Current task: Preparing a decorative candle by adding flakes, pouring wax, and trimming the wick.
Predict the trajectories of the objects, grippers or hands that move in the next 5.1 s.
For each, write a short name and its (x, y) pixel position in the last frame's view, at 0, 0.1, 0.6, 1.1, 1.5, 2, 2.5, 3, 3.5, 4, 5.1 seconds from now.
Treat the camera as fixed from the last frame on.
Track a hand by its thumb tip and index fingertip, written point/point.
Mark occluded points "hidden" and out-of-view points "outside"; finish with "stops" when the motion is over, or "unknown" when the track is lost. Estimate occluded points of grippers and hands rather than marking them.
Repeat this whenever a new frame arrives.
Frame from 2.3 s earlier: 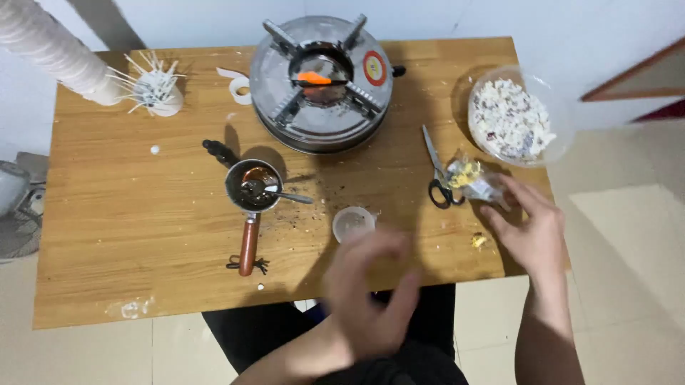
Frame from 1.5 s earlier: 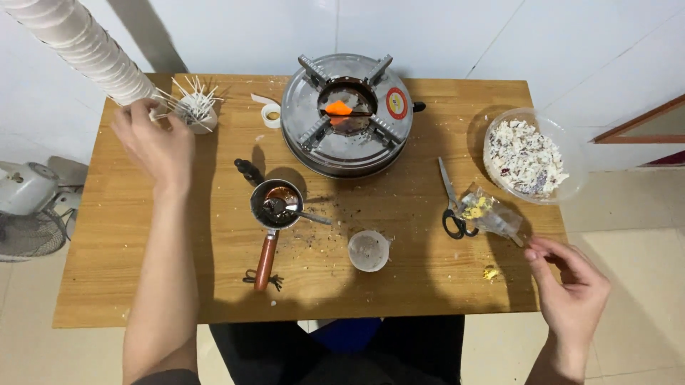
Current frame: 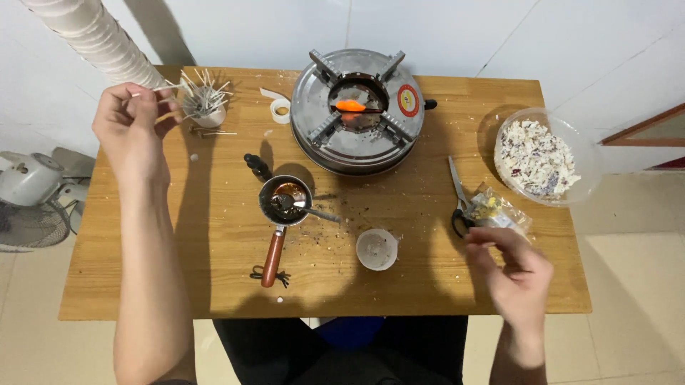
small steel saucepan with wooden handle: (285, 203) (285, 203) (285, 203) (285, 203) (285, 203) (285, 203) (285, 203) (285, 203) (285, 203) (285, 203) (317, 202)
white candle wick: (161, 89) (175, 107) (294, 187) (386, 248) (376, 248) (381, 243) (380, 245) (382, 243) (380, 243) stops
left hand: (148, 88)/(146, 94) (180, 103)/(180, 108) (370, 281)/(393, 280) (380, 275)/(358, 244) (381, 270)/(362, 230) (392, 272)/(371, 238) (387, 265)/(374, 247) (387, 265)/(374, 248) (387, 267)/(372, 249) (390, 272)/(367, 240) (308, 258)/(312, 251)
right hand: (475, 249)/(474, 236) (455, 254)/(452, 246) (385, 285)/(386, 274) (395, 247)/(394, 240) (380, 250)/(382, 244) (392, 247)/(388, 233) (379, 251)/(374, 247) (383, 250)/(376, 244) (376, 249)/(371, 243) (391, 251)/(381, 231) (365, 241)/(376, 193)

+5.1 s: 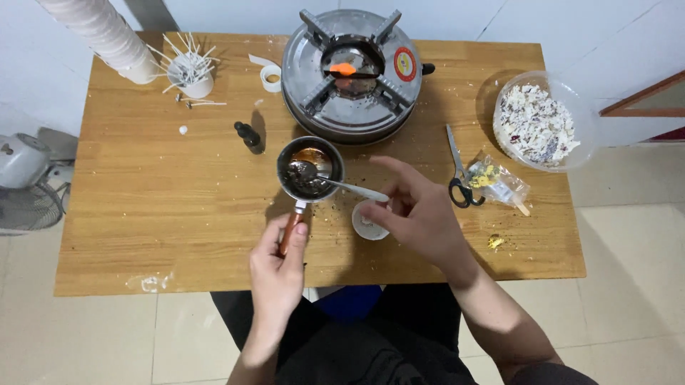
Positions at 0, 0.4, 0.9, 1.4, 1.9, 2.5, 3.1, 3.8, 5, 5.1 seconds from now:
small steel saucepan with wooden handle: (309, 172) (337, 171) (342, 176) (343, 185) (348, 193) (357, 194) (359, 196) (362, 197) (370, 202) (371, 202)
metal spoon: (342, 185) (359, 160) (381, 172) (385, 177) (387, 184) (398, 186) (400, 189) (405, 190) (413, 191) (411, 194)
left hand: (302, 228)/(306, 223) (322, 220)/(323, 207) (323, 227)/(323, 210) (325, 237)/(325, 224) (327, 244)/(325, 235) (334, 245)/(331, 240) (335, 248)/(330, 240) (336, 251)/(331, 239) (339, 255)/(336, 243) (340, 257)/(337, 245)
right hand: (360, 210)/(369, 160) (391, 160)/(379, 156) (405, 172)/(397, 178) (415, 178)/(403, 184) (419, 185)/(409, 193) (437, 188)/(422, 197) (442, 192)/(424, 200) (446, 197)/(425, 202) (447, 193)/(433, 194) (442, 195)/(430, 198)

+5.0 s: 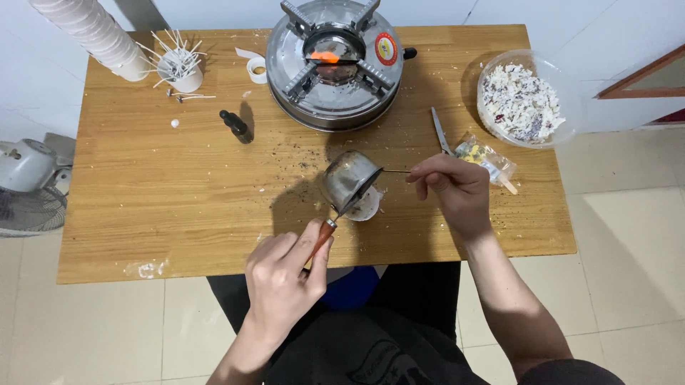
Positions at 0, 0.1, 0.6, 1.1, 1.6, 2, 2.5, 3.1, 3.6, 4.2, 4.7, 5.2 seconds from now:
small steel saucepan with wooden handle: (351, 182) (351, 182) (351, 182) (352, 185) (357, 184) (355, 182) (355, 184) (351, 184) (349, 184) (350, 188) stops
metal spoon: (394, 171) (393, 174) (394, 186) (400, 195) (397, 180) (395, 193) (397, 202) (399, 200) (389, 206) (387, 204) (382, 198) (375, 210)
left hand: (324, 236)/(320, 224) (324, 237)/(321, 225) (324, 236)/(321, 224) (326, 238)/(324, 226) (331, 236)/(327, 223) (329, 233)/(325, 220) (331, 233)/(329, 222) (330, 233)/(325, 220) (328, 235)/(323, 221) (328, 238)/(327, 224) (335, 239)/(336, 226) (329, 237)/(329, 223)
right hand: (427, 172)/(414, 173) (423, 173)/(412, 177) (434, 183)/(419, 186) (443, 194)/(432, 197) (425, 184)/(414, 184) (441, 190)/(428, 193) (438, 196)/(430, 206) (432, 203)/(425, 207) (418, 208)/(412, 215) (407, 199)/(398, 206) (405, 196)/(394, 202) (394, 223)/(386, 225)

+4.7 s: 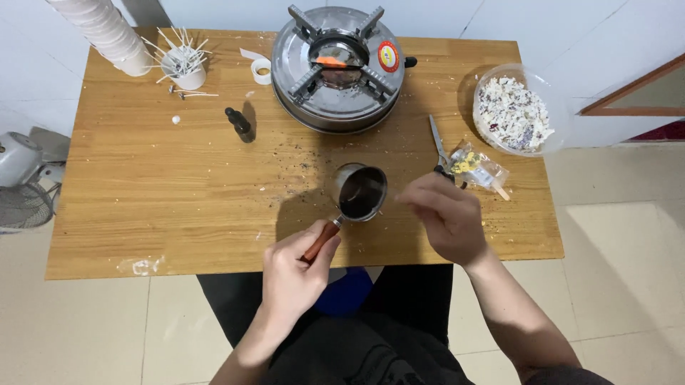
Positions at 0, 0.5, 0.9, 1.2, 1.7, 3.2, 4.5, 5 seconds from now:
small steel saucepan with wooden handle: (360, 194) (356, 191) (360, 192) (361, 192) (360, 190) (360, 182) (354, 177) (352, 177)
metal spoon: (385, 197) (379, 208) (380, 206) (376, 189) (378, 207) (391, 178) (371, 182) (380, 165)
left hand: (337, 237)/(338, 224) (332, 235)/(332, 220) (336, 236)/(340, 232) (339, 235)/(344, 239) (336, 236)/(339, 235) (334, 228)/(331, 211) (330, 220)/(334, 218) (329, 219)/(333, 220)
right hand: (408, 195)/(397, 201) (397, 221)/(389, 223) (401, 216)/(393, 218) (399, 204)/(384, 209) (401, 224)/(386, 217) (410, 178)/(406, 188) (398, 190)/(385, 195) (402, 182)/(393, 185)

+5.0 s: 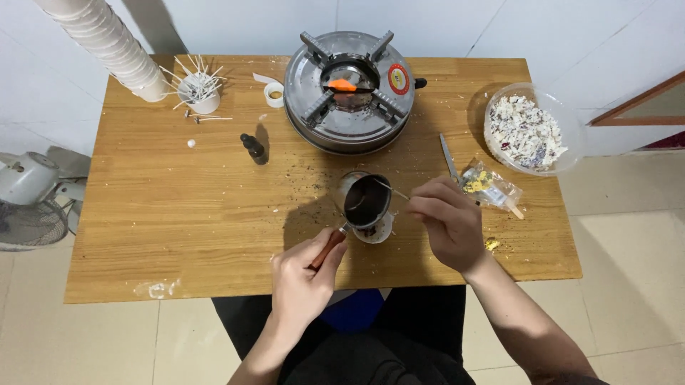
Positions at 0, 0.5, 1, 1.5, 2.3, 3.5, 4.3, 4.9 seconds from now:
small steel saucepan with wooden handle: (364, 201) (360, 201) (358, 202) (360, 200) (359, 202) (357, 198) (356, 208) (371, 213)
metal spoon: (393, 190) (385, 198) (377, 204) (384, 201) (386, 213) (381, 208) (394, 209) (413, 218)
left hand: (342, 244)/(346, 245) (341, 244)/(345, 241) (337, 245)/(336, 260) (338, 246)/(341, 249) (341, 247)/(340, 239) (339, 245)/(341, 239) (338, 254)/(333, 240) (345, 255)/(343, 243)
right hand: (416, 208)/(406, 209) (419, 210)/(415, 216) (419, 206)/(413, 219) (422, 207)/(414, 222) (411, 219)/(409, 221) (430, 211)/(415, 217) (430, 222)/(420, 229) (439, 229)/(429, 231)

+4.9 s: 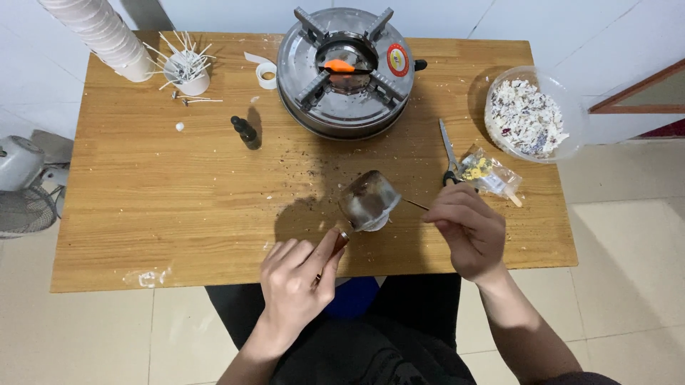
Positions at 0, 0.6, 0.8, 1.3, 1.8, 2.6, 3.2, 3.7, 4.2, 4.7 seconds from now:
small steel saucepan with wooden handle: (368, 200) (343, 189) (312, 181) (298, 175) (303, 189) stops
metal spoon: (414, 204) (375, 205) (327, 200) (327, 200) (327, 200) (327, 200) (327, 200) (327, 200) (327, 200) hidden
left hand: (340, 243)/(339, 231) (323, 237)/(325, 225) (295, 229)/(306, 222) (282, 217)/(291, 214) (371, 300)/(326, 233) (306, 341)/(316, 347) (349, 226)/(343, 174) (318, 177)/(308, 205) (316, 196)/(307, 215) (367, 223)/(373, 174)
right hand: (438, 216)/(427, 219) (385, 237)/(376, 196) (411, 219)/(402, 186) (627, 253)/(580, 263) (386, 254)/(381, 218) (497, 263)/(474, 296) (476, 249)/(452, 118) (451, 155)/(451, 184) (480, 130)/(466, 148) (529, 150)/(572, 99)

